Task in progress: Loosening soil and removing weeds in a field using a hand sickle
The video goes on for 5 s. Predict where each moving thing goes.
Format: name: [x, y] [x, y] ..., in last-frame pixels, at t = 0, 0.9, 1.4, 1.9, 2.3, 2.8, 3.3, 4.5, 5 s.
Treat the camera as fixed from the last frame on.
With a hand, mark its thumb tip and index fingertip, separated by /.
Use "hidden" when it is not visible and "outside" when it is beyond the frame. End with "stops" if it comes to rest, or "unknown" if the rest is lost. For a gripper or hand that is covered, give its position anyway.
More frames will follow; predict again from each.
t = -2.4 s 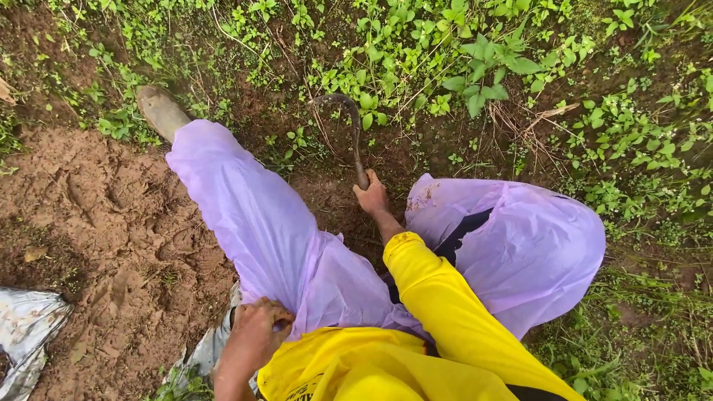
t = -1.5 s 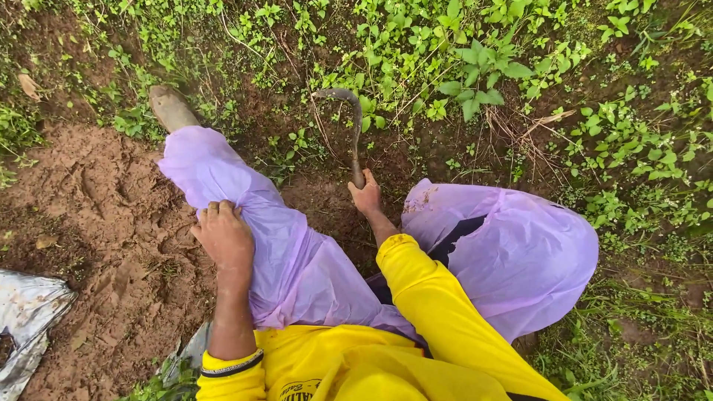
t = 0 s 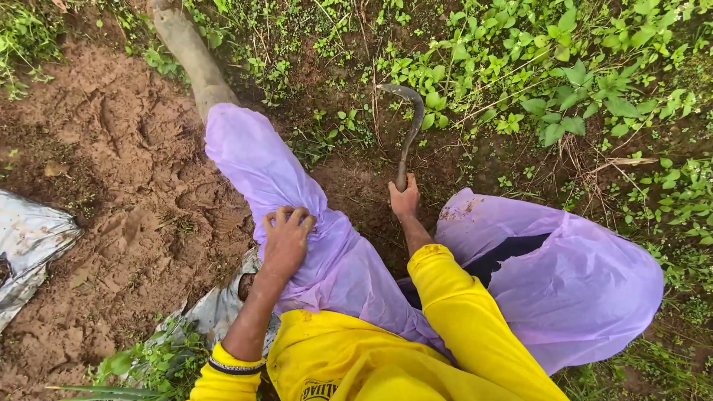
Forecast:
curved hand sickle: [413, 128] [415, 130] [410, 130] [387, 151] [388, 172] [400, 167] [406, 165] [404, 161] [415, 167]
left hand: [309, 226]/[313, 224] [328, 228]/[319, 226] [281, 163]/[285, 156] [363, 38]/[363, 35] [359, 52]/[355, 42] [359, 57]/[356, 41] [365, 63]/[365, 48] [372, 70]/[372, 54] [367, 62]/[368, 55]
right hand: [392, 183]/[399, 179] [394, 182]/[400, 178] [397, 185]/[411, 169] [391, 177]/[402, 166] [396, 199]/[406, 193] [410, 186]/[416, 176] [420, 186]/[426, 170] [424, 187]/[429, 174] [442, 194]/[445, 181]

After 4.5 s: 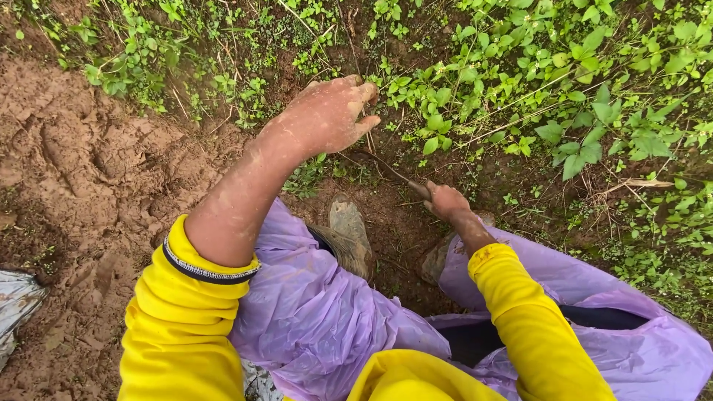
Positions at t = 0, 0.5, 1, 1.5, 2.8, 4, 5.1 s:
curved hand sickle: [401, 177] [413, 182] [420, 181] [480, 139] [411, 165] stops
broad-leaved weed clump: [436, 134] [436, 134] [436, 134] [436, 134] [426, 131] [412, 120] [396, 134]
left hand: [376, 118]/[373, 92] [373, 115]/[370, 98] [379, 115]/[372, 99] [441, 115]/[443, 62] [402, 123]/[404, 117] [380, 124]/[372, 126] [379, 71]/[406, 2]
right hand: [425, 205]/[428, 190] [444, 211]/[446, 196] [450, 215]/[455, 201] [414, 174]/[420, 171] [387, 195]/[392, 192] stops

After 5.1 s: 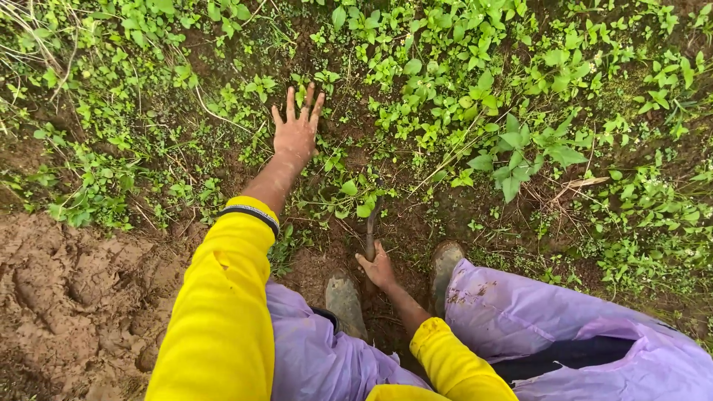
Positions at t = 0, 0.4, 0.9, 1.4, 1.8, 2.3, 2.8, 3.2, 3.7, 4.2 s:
curved hand sickle: [372, 218] [370, 224] [374, 215] [370, 221] [378, 209] [391, 197] [398, 196] [351, 234] [354, 196] [356, 196]
broad-leaved weed clump: [353, 198] [353, 198] [353, 198] [353, 198] [353, 198] [354, 203] [346, 211] [325, 242] [327, 264] [327, 264]
left hand: [318, 154]/[322, 95] [305, 151]/[321, 97] [294, 146]/[323, 97] [290, 141]/[321, 97] [286, 134]/[322, 97] [286, 129]/[323, 97] [288, 130]/[325, 97] [283, 132]/[324, 99] [287, 128]/[326, 97] [292, 131]/[326, 98]
right hand: [360, 254]/[365, 250] [353, 259]/[356, 261] [359, 255]/[364, 262] [353, 259]/[352, 262] [360, 250]/[365, 258] [367, 246]/[371, 249] [369, 243]/[372, 247] [360, 279]/[364, 278] [351, 250]/[355, 254] [356, 251]/[358, 255]

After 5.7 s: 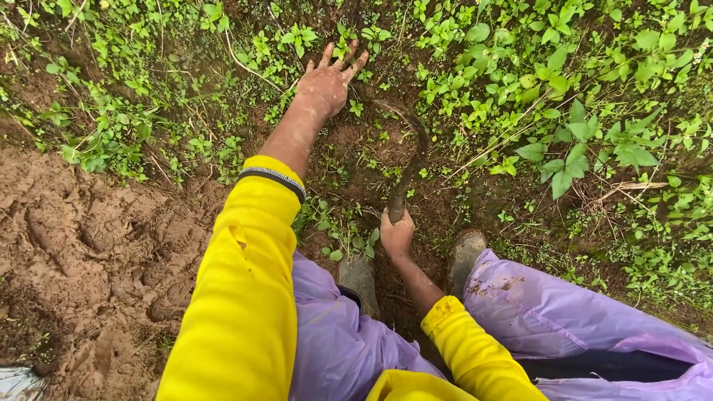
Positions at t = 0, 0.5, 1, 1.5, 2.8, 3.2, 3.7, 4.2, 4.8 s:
curved hand sickle: [417, 159] [414, 159] [411, 157] [404, 174] [380, 185] [445, 179] [419, 187] [410, 185] [417, 178]
left hand: [320, 86]/[368, 53] [323, 85]/[368, 53] [322, 87]/[367, 53] [319, 89]/[368, 52] [319, 92]/[370, 53] [320, 91]/[367, 54] [319, 92]/[368, 53] [336, 88]/[365, 53] [394, 181]/[382, 166]
right hand: [385, 210]/[387, 216] [382, 210]/[384, 215] [380, 215]/[384, 220] [390, 225]/[396, 231] [385, 235]/[390, 234] [401, 221]/[407, 225] [388, 230]/[392, 236] [383, 231]/[388, 236] [399, 229]/[401, 237]

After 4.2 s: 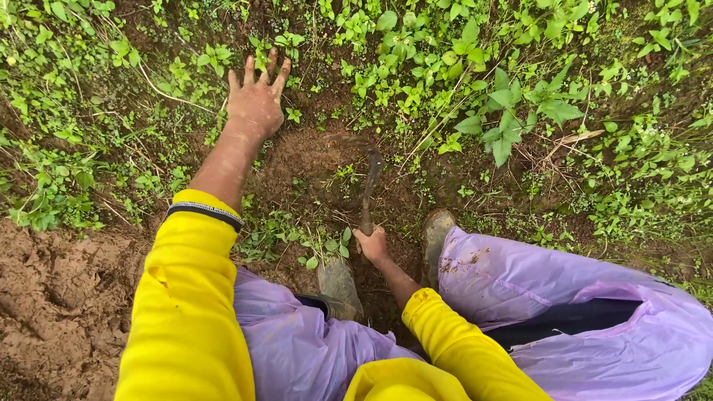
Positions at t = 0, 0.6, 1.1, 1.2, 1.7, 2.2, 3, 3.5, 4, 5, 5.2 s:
curved hand sickle: [371, 180] [375, 172] [391, 170] [392, 168] [393, 167] [392, 168] [387, 168] stops
left hand: [267, 101]/[289, 61] [351, 180]/[338, 168] [339, 181]/[325, 171] [338, 177]/[326, 173] [329, 176]/[323, 181] [348, 169]/[336, 162] [338, 177]/[331, 165] [349, 175]/[346, 169] [321, 184]/[315, 185] [309, 139]/[307, 132] [321, 131]/[311, 116]
right hand: [354, 230]/[359, 235] [367, 226]/[371, 234] [377, 221]/[382, 229] [378, 222]/[381, 228] [379, 222]/[383, 227] [379, 221]/[383, 228] [374, 222]/[377, 229] [377, 224]/[380, 229] [373, 224]/[376, 230] stops

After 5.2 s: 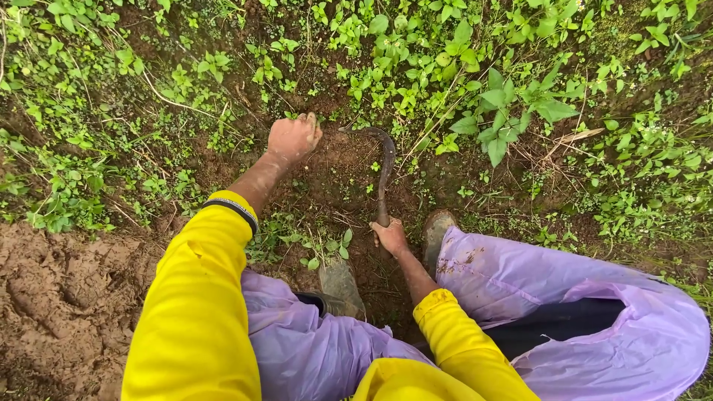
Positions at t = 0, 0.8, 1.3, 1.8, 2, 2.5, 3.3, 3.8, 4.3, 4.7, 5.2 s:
curved hand sickle: [387, 168] [385, 169] [388, 168] [384, 166] [389, 160] [375, 148] [360, 157] [323, 127] [279, 87] [304, 44] [277, 79]
left hand: [320, 134]/[311, 120] [304, 154]/[298, 151] [289, 122]/[284, 128] [308, 185]/[304, 185] [325, 190]/[318, 180] [327, 177]/[322, 178] [228, 147]/[242, 127] [228, 171]/[222, 152] [231, 184]/[226, 154] [247, 190]/[241, 163] [258, 181]/[248, 156]
right hand: [372, 224]/[376, 231] [368, 224]/[372, 231] [372, 224]/[375, 231] [368, 225]/[372, 233] [381, 219]/[384, 221] [351, 204]/[354, 210] [333, 214]/[335, 218] [323, 198]/[326, 201] [295, 161]/[300, 162] [294, 136]/[296, 139] [293, 160]/[298, 162]

